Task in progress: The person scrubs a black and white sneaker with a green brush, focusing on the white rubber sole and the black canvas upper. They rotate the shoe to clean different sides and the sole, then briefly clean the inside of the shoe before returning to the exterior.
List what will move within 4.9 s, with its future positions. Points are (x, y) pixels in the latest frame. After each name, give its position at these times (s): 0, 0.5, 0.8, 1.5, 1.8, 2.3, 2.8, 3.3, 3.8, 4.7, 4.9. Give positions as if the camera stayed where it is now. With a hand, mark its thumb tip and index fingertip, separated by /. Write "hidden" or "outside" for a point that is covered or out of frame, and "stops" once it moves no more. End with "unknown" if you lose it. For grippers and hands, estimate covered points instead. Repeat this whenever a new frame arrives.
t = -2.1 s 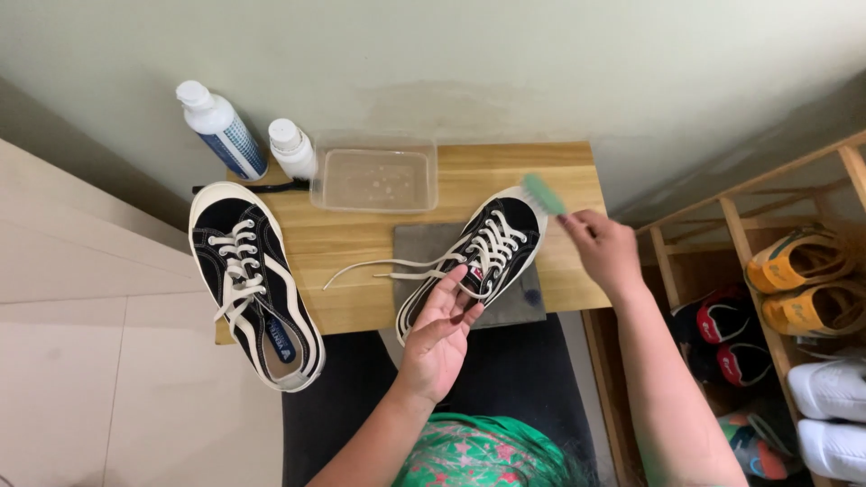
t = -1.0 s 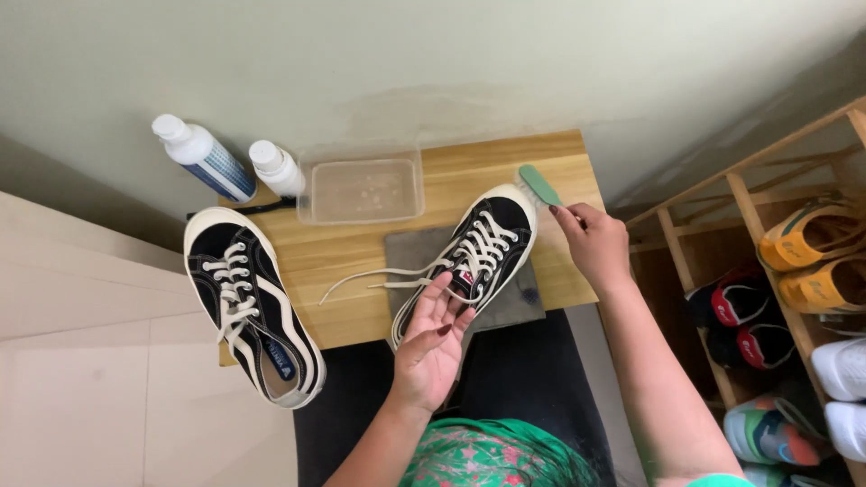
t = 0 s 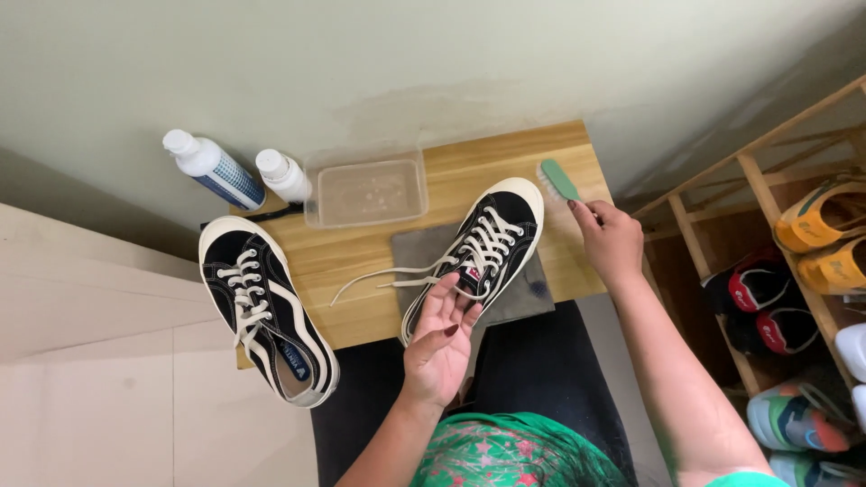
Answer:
green scrub brush: (571, 193) (568, 204) (565, 213) (571, 217) (569, 242) (556, 264) (515, 320) (645, 303) (697, 305) (513, 318) (502, 316)
black and white sneaker with untied laces: (482, 257) (477, 259) (476, 258) (474, 259) (470, 271) (472, 268) (487, 258) (487, 264) (490, 255) (485, 236) (485, 233)
left hand: (455, 327)/(454, 275) (455, 330)/(452, 275) (454, 331)/(451, 273) (450, 328)/(448, 274) (415, 332)/(401, 295) (418, 315)/(402, 279) (463, 330)/(454, 297) (492, 370)/(487, 360) (501, 355)/(476, 339) (448, 346)/(472, 286) (444, 339)/(472, 285)
right hand: (573, 207)/(575, 212) (570, 214)/(570, 216) (569, 226)/(566, 227) (573, 235)/(573, 240) (577, 255)/(574, 262) (560, 274)/(566, 299) (498, 296)/(515, 311) (556, 281)/(567, 297) (626, 318)/(668, 339) (533, 343)/(522, 316) (515, 338)/(502, 314)

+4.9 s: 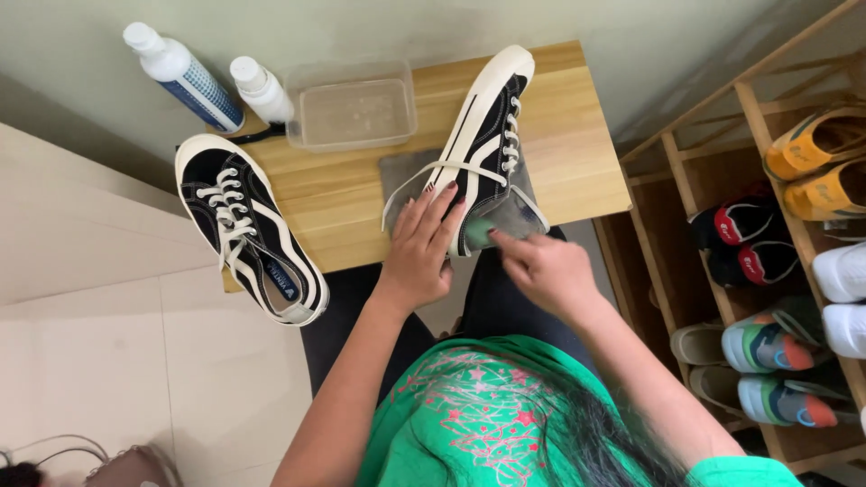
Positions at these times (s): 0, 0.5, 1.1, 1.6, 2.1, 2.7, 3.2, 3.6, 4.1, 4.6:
green scrub brush: (495, 238) (503, 228) (467, 122) (387, 108) (389, 113) (414, 109) (543, 233) (498, 228) (511, 227) (488, 218)
left hand: (437, 262)/(466, 201) (443, 257)/(466, 202) (448, 259)/(465, 201) (442, 258)/(458, 205) (443, 256)/(458, 202) (447, 256)/(459, 202) (446, 247)/(456, 193) (449, 243)/(463, 199) (455, 238)/(466, 200) (457, 236)/(452, 194)
right hand: (508, 258)/(496, 237) (515, 243)/(505, 228) (491, 150)/(478, 123) (401, 121)/(406, 129) (401, 125)/(409, 133) (425, 121)/(437, 133) (569, 248)/(557, 229) (510, 246)/(502, 230) (528, 240)/(517, 237) (498, 238)/(489, 222)

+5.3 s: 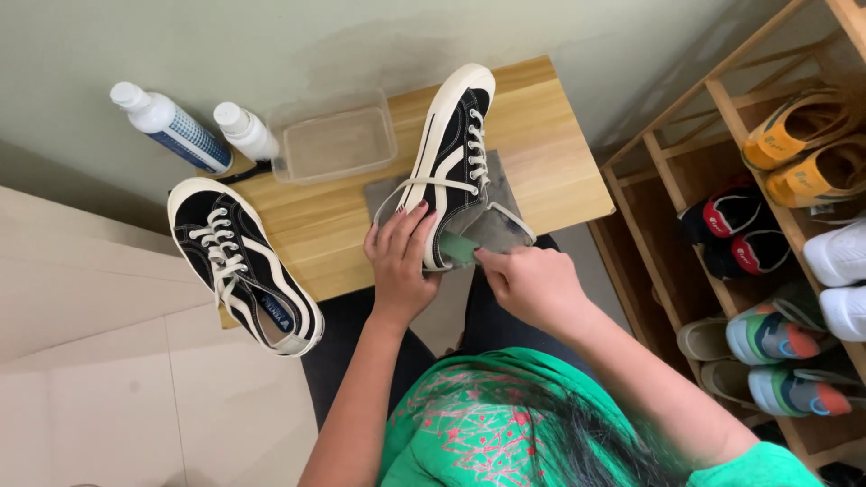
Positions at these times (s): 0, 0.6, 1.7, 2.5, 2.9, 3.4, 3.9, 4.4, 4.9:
green scrub brush: (474, 253) (485, 245) (470, 248) (481, 239) (487, 222) (487, 221) (491, 231) (499, 231) (502, 232)
right hand: (493, 263)/(480, 259) (504, 257)/(494, 253) (482, 259)/(489, 263) (493, 257)/(484, 240) (503, 231)/(492, 224) (501, 230)/(492, 223) (505, 248)/(496, 236) (514, 252)/(505, 240) (515, 250)/(510, 246)

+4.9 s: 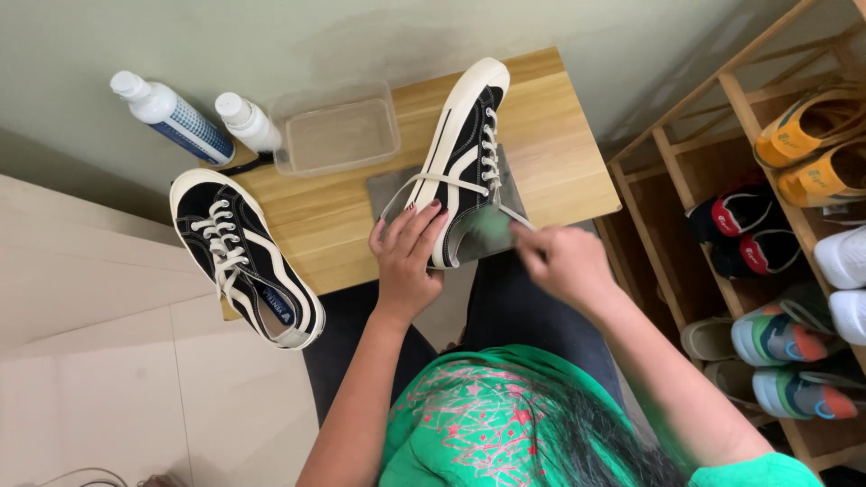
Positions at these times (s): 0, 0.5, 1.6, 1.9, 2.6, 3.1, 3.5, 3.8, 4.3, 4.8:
green scrub brush: (507, 230) (512, 224) (482, 251) (483, 259) (484, 248) (484, 247) (491, 241) (491, 250) (501, 235) (499, 240)
right hand: (520, 249)/(515, 244) (525, 248)/(516, 234) (503, 254)/(497, 254) (498, 260)/(498, 271) (499, 249)/(481, 251) (500, 257)/(487, 252) (505, 256)/(491, 249) (508, 261)/(497, 258) (521, 245)/(508, 240) (515, 247)/(503, 245)

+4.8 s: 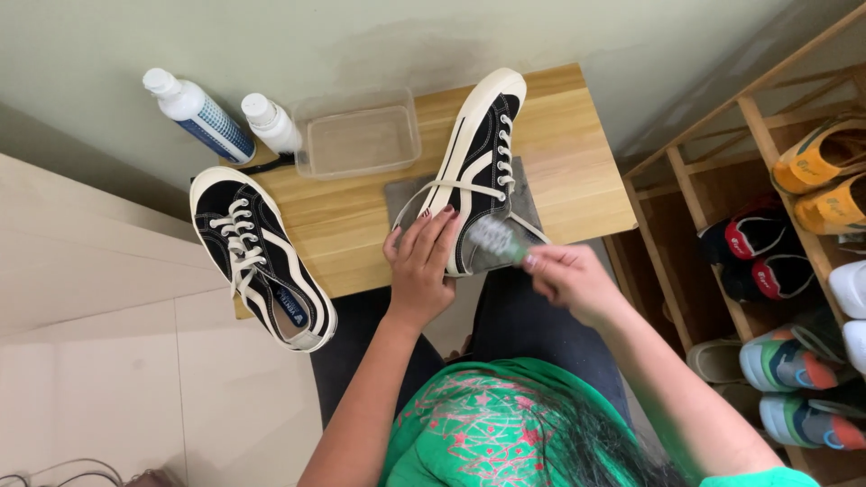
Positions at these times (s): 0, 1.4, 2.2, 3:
green scrub brush: (514, 252) (516, 238) (496, 269) (505, 272)
right hand: (531, 260)/(518, 257) (535, 249)/(524, 243) (507, 275)/(490, 265) (511, 277)/(501, 267)

